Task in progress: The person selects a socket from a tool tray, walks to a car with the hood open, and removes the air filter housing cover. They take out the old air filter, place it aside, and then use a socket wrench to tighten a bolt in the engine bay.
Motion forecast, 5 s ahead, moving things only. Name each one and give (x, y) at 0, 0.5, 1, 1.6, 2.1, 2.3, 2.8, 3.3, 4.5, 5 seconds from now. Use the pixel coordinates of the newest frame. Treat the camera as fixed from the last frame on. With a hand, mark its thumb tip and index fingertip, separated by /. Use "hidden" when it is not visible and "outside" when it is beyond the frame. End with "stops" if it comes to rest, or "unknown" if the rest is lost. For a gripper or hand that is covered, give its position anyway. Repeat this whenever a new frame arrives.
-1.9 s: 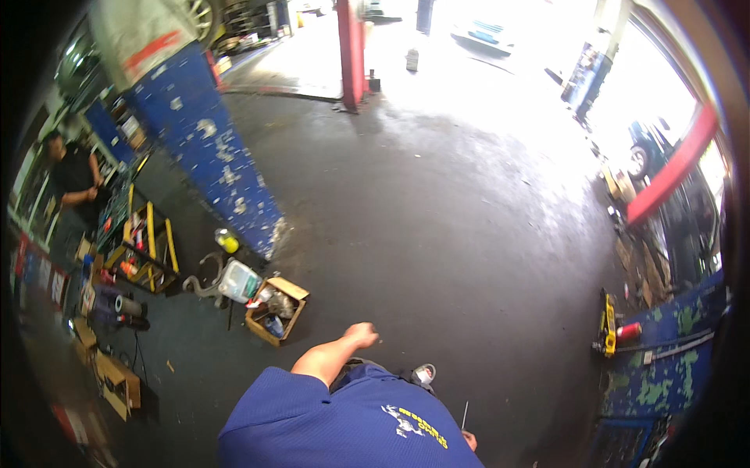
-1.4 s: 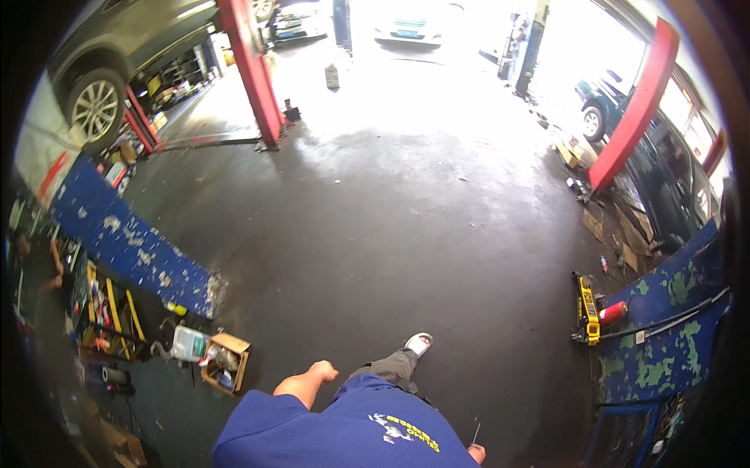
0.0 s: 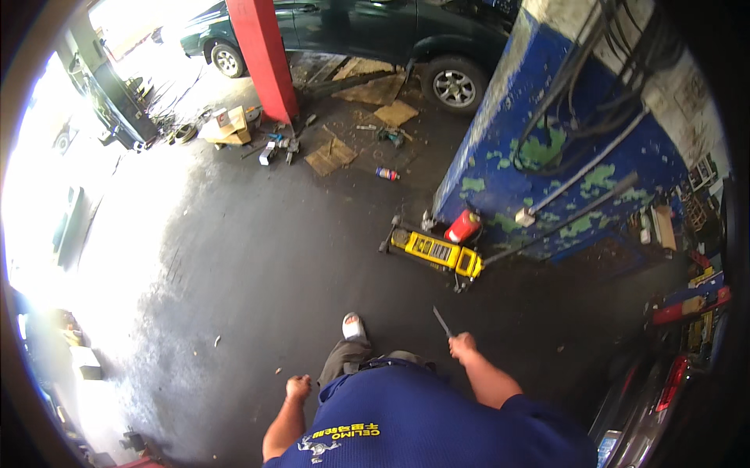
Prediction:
long screwdriver with black handle: (445, 326) (433, 235) (418, 159) (442, 132) (500, 138) (516, 133) (552, 112) (569, 69) (506, 22) (492, 23)
left hand: (308, 373)/(307, 378) (287, 243)/(286, 250) (293, 197)/(292, 199) (367, 98)/(367, 102) (427, 81)/(424, 84) (466, 70)/(463, 71) (521, 51)/(522, 51) (517, 45)/(515, 44) (503, 46)/(500, 42) (504, 49)/(501, 44)
right hand: (448, 340)/(449, 344) (425, 289)/(428, 294) (416, 165)/(423, 173) (440, 134)/(439, 137) (499, 139)/(499, 140) (513, 135)/(513, 136) (550, 114)/(550, 116) (573, 73)/(574, 76) (513, 25)/(510, 25) (496, 24)/(494, 25)

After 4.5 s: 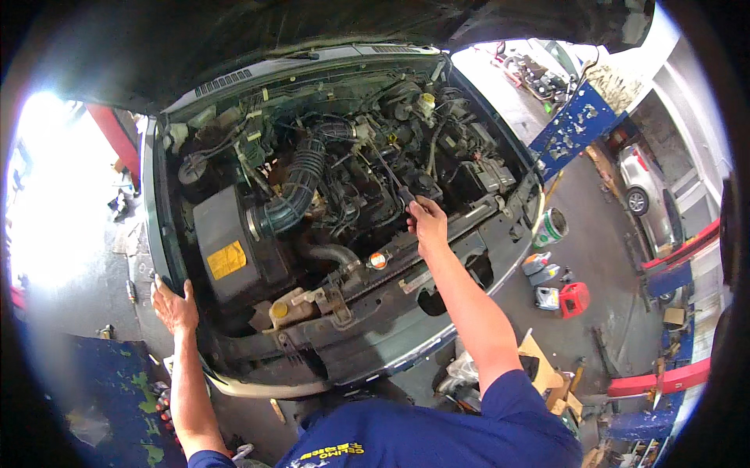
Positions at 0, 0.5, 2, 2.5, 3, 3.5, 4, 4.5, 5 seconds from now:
long screwdriver with black handle: (397, 183) (382, 164) (393, 148) (394, 149) (393, 148) (395, 148) (393, 152) stops
right hand: (411, 203)/(412, 199) (389, 173)/(390, 171) (402, 157)/(408, 147) (407, 154)/(417, 152) (415, 154)/(420, 157) (411, 152)/(424, 151) (409, 160)/(414, 160) (409, 159)/(409, 164) (409, 163)/(413, 166)

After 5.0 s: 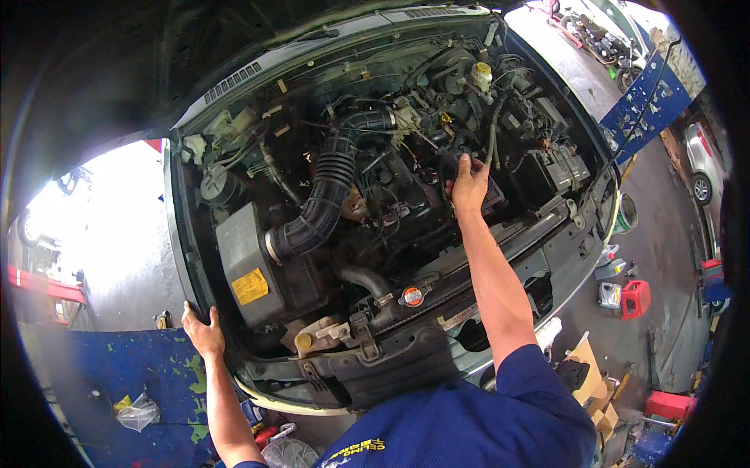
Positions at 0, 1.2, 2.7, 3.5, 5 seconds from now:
long screwdriver with black handle: (441, 151) (439, 157) (493, 253) hidden hidden
black air filter housing cover with yellow label and intake hose: (260, 260) (260, 260) (260, 260) (275, 275) (282, 268)
left hand: (211, 310)/(184, 303) (208, 306)/(184, 300) (241, 250)/(227, 235) (351, 165)/(314, 133) (350, 162)/(322, 128)
right hand: (461, 159)/(467, 160) (455, 180)/(452, 167) (482, 254)/(493, 244) (364, 146)/(353, 117) (356, 138)/(363, 136)

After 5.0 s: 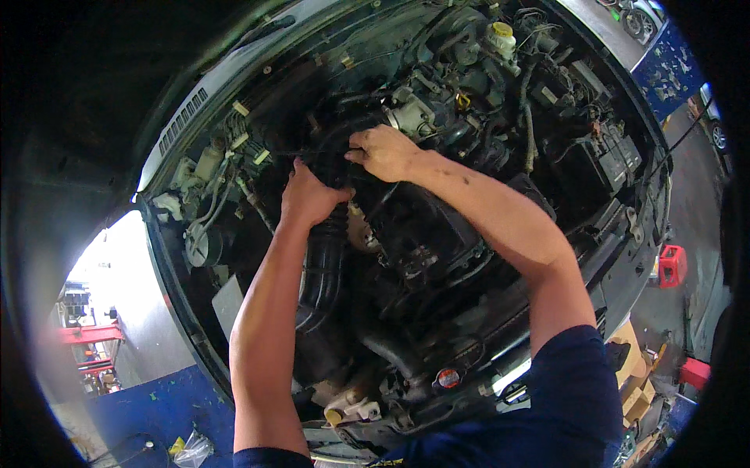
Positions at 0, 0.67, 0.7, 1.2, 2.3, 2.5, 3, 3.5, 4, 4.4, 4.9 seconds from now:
black air filter housing cover with yellow label and intake hose: (298, 324) (286, 328) (285, 328) (282, 332) (294, 332) (282, 347) (281, 340) (269, 341) (270, 341) (255, 345) (219, 390)
left hand: (349, 193)/(304, 152) (352, 160)/(324, 110) (353, 161)/(328, 110) (347, 161)/(347, 121) (381, 155)/(357, 121) (359, 148)/(335, 112) (354, 164)/(326, 116) (247, 367)/(223, 346) (313, 388)/(256, 378) (311, 386)/(242, 379) (264, 447)/(221, 430)
right hand: (350, 160)/(359, 152) (380, 190)/(375, 159) (391, 210)/(384, 178) (577, 270)/(581, 258) (569, 278)/(571, 269) (569, 277)/(571, 267) (573, 272)/(573, 263) (544, 267)/(547, 251) (319, 245)/(339, 230) (312, 221)/(319, 215) (299, 239)/(297, 231)

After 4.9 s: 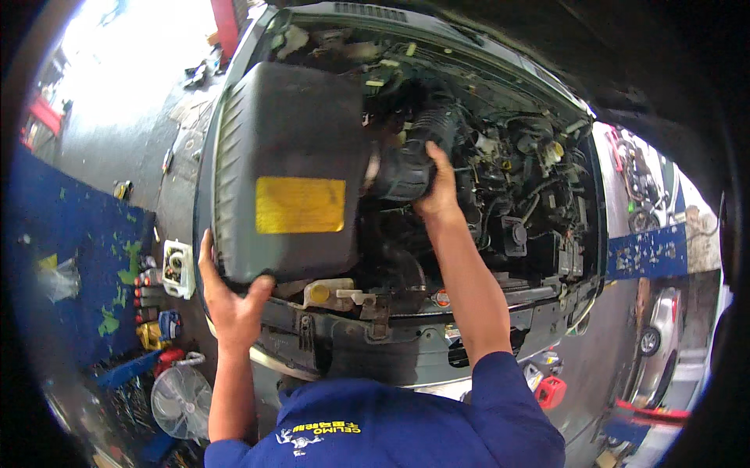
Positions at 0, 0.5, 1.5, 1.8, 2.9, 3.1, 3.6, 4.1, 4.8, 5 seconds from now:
black air filter housing cover with yellow label and intake hose: (311, 175) (301, 228) (351, 352) (492, 319) (538, 284) (541, 285) (537, 296) stops
white pleated air filter: hidden (344, 189) (344, 189) (344, 189) (344, 189) (344, 189) (344, 189) (311, 200) (588, 289) (616, 345)
left hand: (271, 274)/(209, 234) (256, 340)/(230, 305) (253, 391)/(236, 362) (357, 408)/(355, 376) (366, 375)/(352, 356) (360, 374)/(348, 356) (298, 354)/(291, 340) (219, 318)/(215, 308) (242, 269)/(242, 260) (241, 265)/(241, 257)
right hand: (432, 143)/(416, 140) (406, 159)/(392, 164) (501, 244)/(482, 233) (594, 259)/(581, 251) (596, 244)/(583, 245) (598, 244)/(598, 250) (428, 255)/(439, 234) (342, 214)/(359, 216) (601, 337)/(597, 334) (609, 381)/(608, 377)

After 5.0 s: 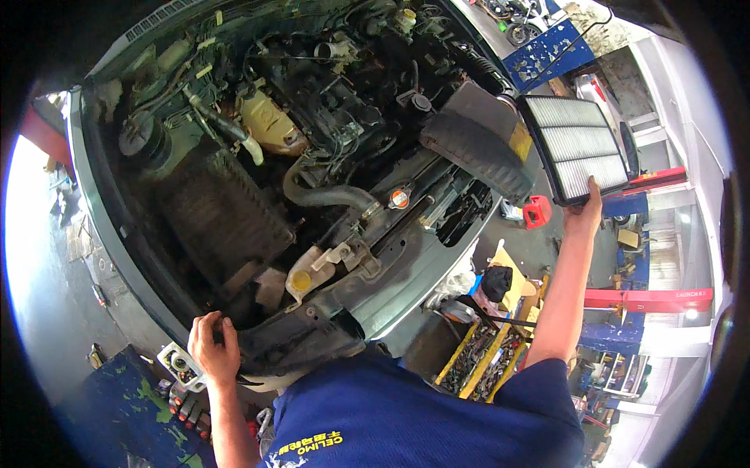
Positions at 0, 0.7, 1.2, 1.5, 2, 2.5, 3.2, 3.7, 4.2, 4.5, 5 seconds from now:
white pleated air filter: (577, 146) (431, 68) (424, 82) (400, 82) (388, 88) stops
left hand: (224, 321)/(217, 315) (223, 317)/(214, 313) (226, 317)/(215, 312) (226, 317)/(216, 312) (230, 317)/(218, 311) (230, 316)/(220, 310) (238, 355)/(233, 340) (175, 201)/(177, 189) (249, 92)/(238, 85) (255, 97)/(234, 84) (247, 97)/(233, 83)
right hand: (590, 178)/(586, 174) (457, 65)/(460, 70) (452, 66)/(461, 74) (443, 71)/(455, 74) (362, 275)/(358, 253) (336, 329)/(336, 316) (351, 287)/(355, 290) (349, 285)/(354, 288) (352, 296)/(357, 300) (350, 301)/(357, 306) (349, 302)/(354, 304)

